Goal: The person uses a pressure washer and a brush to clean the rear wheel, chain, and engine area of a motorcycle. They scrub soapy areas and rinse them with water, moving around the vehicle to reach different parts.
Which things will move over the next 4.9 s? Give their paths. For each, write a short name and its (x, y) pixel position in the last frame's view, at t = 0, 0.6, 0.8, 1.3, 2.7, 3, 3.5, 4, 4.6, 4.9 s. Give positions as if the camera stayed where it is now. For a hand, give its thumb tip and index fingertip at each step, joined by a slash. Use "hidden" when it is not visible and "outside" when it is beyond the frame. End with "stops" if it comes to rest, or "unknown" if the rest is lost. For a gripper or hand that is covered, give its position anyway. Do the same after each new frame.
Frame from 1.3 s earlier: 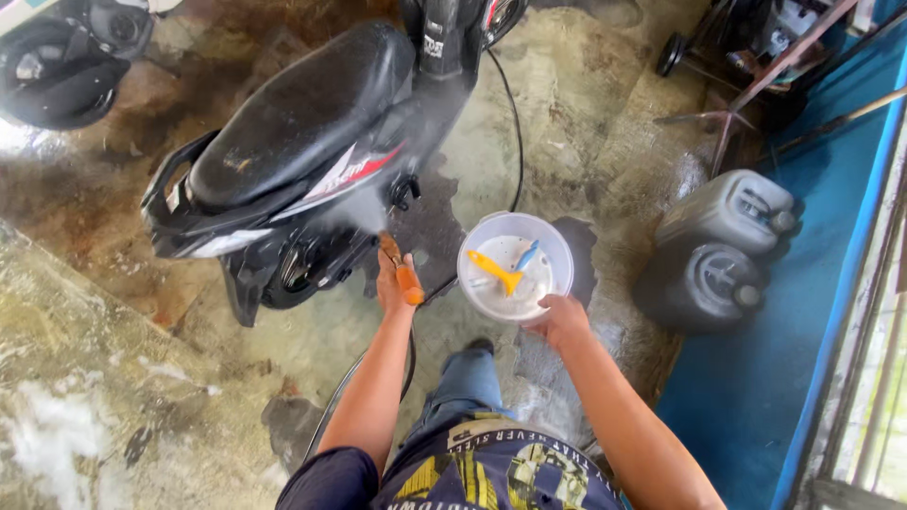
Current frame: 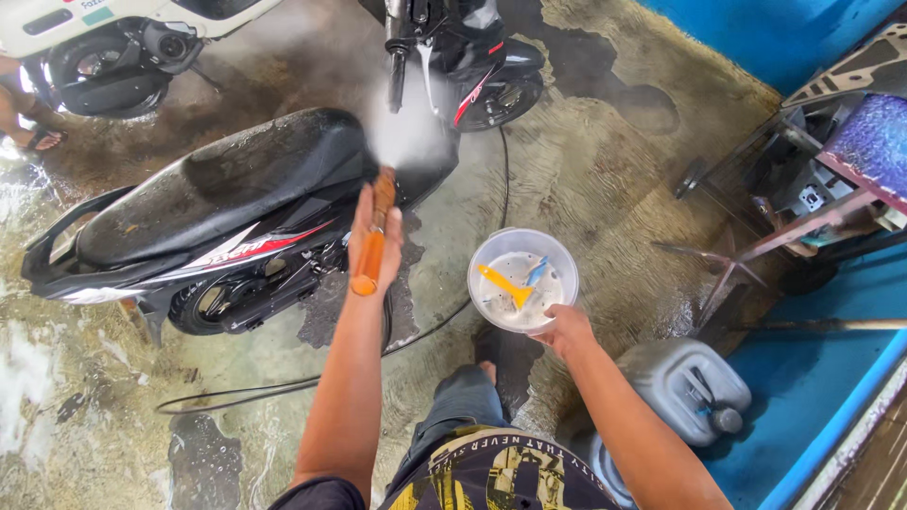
orange pressure washer spray gun with black hose: (376, 234) (411, 80) (432, 57) (543, 97) outside outside outside outside outside outside
clear plastic soap bucket with brushes: (523, 279) (536, 174) (536, 144) (577, 106) outside outside outside outside outside outside
left hand: (396, 210)/(370, 184) (430, 57)/(404, 34) (450, 38)/(421, 16) (553, 81)/(517, 75) outside outside outside outside outside outside
right hand: (547, 310)/(544, 305) (564, 196)/(558, 197) (569, 164)/(562, 161) (613, 113)/(602, 121) outside outside outside outside outside outside

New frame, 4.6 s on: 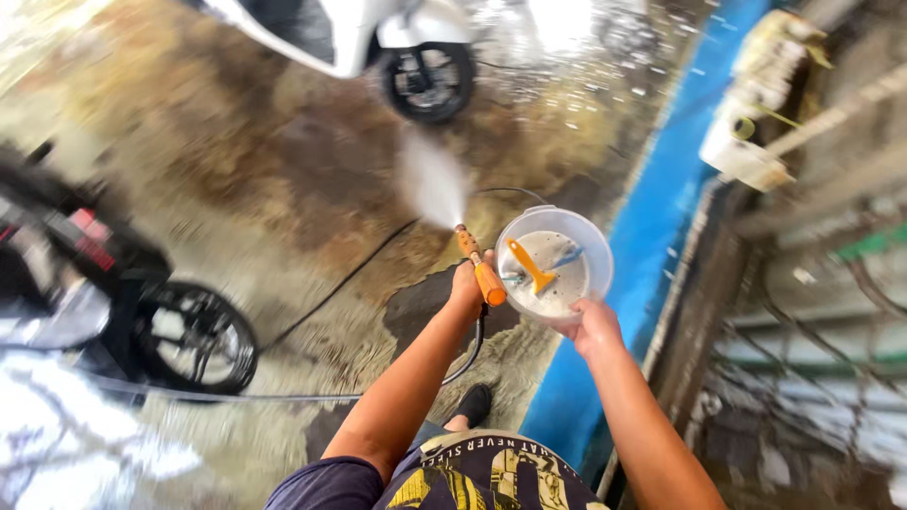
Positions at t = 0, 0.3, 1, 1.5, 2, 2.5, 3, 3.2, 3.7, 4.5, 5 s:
orange pressure washer spray gun with black hose: (479, 265) (397, 292) (217, 500) outside outside outside outside (275, 472) (424, 337) (549, 218) (576, 151)
clear plastic soap bucket with brushes: (554, 265) (468, 268) (305, 393) (243, 435) outside outside (293, 438) (397, 405) (524, 358) (628, 224) (642, 123)
left hand: (491, 253)/(492, 275) (402, 276)/(407, 295) (217, 489)/(232, 494) outside outside outside (178, 499)/(217, 488) (283, 439)/(306, 441) (470, 337)/(462, 346) (586, 221)/(571, 219) (604, 143)/(595, 146)
right hand: (574, 305)/(571, 292) (498, 303)/(491, 296) (344, 418)/(346, 408) (284, 454)/(294, 443) outside outside (329, 478)/(331, 457) (420, 453)/(421, 433) (530, 405)/(529, 393) (647, 265)/(641, 269) (681, 125)/(729, 104)

